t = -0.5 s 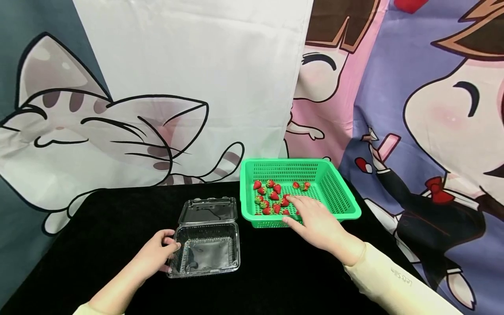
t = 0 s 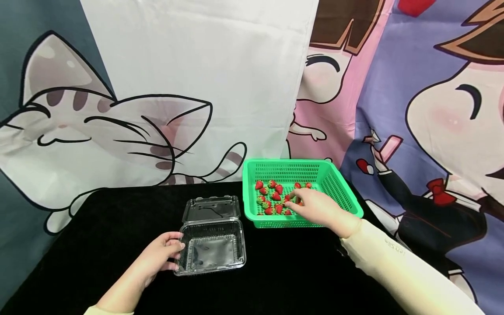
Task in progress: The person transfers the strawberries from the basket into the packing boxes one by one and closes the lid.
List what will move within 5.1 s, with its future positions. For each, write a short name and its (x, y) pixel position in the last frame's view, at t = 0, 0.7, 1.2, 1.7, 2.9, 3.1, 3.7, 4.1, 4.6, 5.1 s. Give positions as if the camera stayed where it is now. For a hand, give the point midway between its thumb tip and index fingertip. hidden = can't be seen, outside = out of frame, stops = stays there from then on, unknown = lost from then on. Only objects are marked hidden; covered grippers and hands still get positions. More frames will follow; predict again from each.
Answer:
red strawberry: (279, 189) (279, 189) (279, 189) (278, 188) (274, 165) (266, 162) (215, 228) (207, 250) (202, 256) (205, 255)
right hand: (286, 204) (281, 181) (279, 178) (277, 187) (271, 168) (263, 166) (213, 232) (206, 252) (203, 251) (203, 239)

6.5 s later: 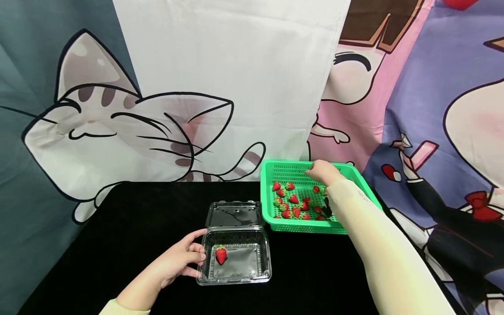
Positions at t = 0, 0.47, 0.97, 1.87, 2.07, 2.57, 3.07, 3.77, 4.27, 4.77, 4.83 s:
red strawberry: (317, 189) (317, 189) hidden hidden hidden (308, 161) (264, 200) (221, 267) (213, 275) stops
right hand: (310, 175) (316, 185) (315, 190) (312, 189) (310, 183) (303, 165) (259, 202) (219, 275) (214, 276) (223, 254) (226, 249)

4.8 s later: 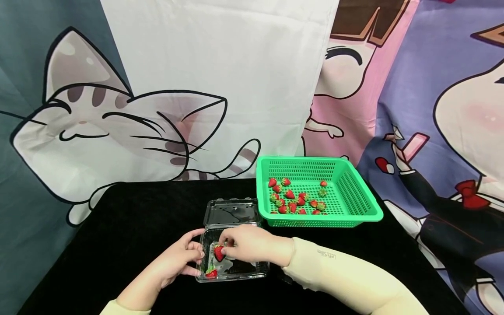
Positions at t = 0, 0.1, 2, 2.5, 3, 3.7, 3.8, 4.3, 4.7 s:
red strawberry: (317, 212) (317, 212) (317, 212) (317, 212) (318, 210) (325, 192) (323, 186) (283, 201) (249, 237)

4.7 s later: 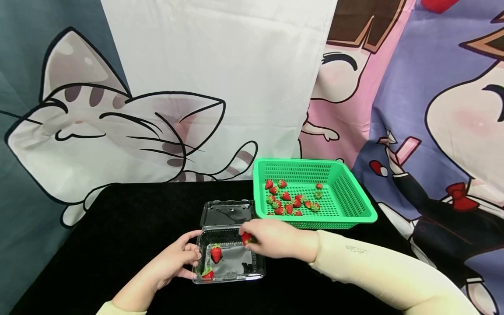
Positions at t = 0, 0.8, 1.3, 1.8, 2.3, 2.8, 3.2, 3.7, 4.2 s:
red strawberry: (247, 237) (211, 258) stops
right hand: (243, 243) (209, 264) (207, 262) (208, 259) (229, 230) (271, 207) (285, 209) (290, 216) (292, 217)

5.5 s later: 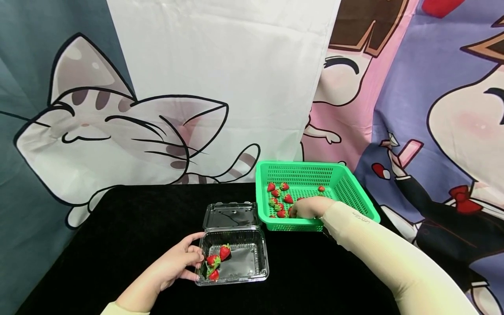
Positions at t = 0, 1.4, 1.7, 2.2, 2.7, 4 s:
red strawberry: hidden (272, 207) (245, 234) (222, 244) stops
right hand: (294, 220) (268, 212) (242, 239) (220, 250) (216, 253) (260, 214)

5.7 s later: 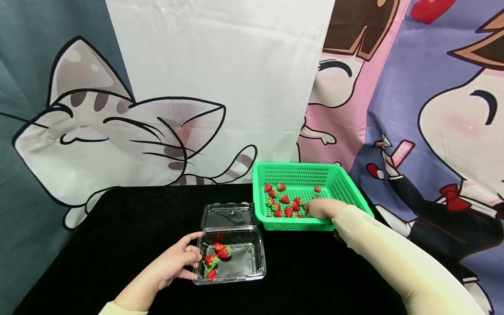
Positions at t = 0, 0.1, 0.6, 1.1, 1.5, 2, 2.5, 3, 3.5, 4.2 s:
red strawberry: hidden hidden hidden (306, 207) (308, 198) (287, 195) (247, 241) (231, 261) (224, 265) (225, 273)

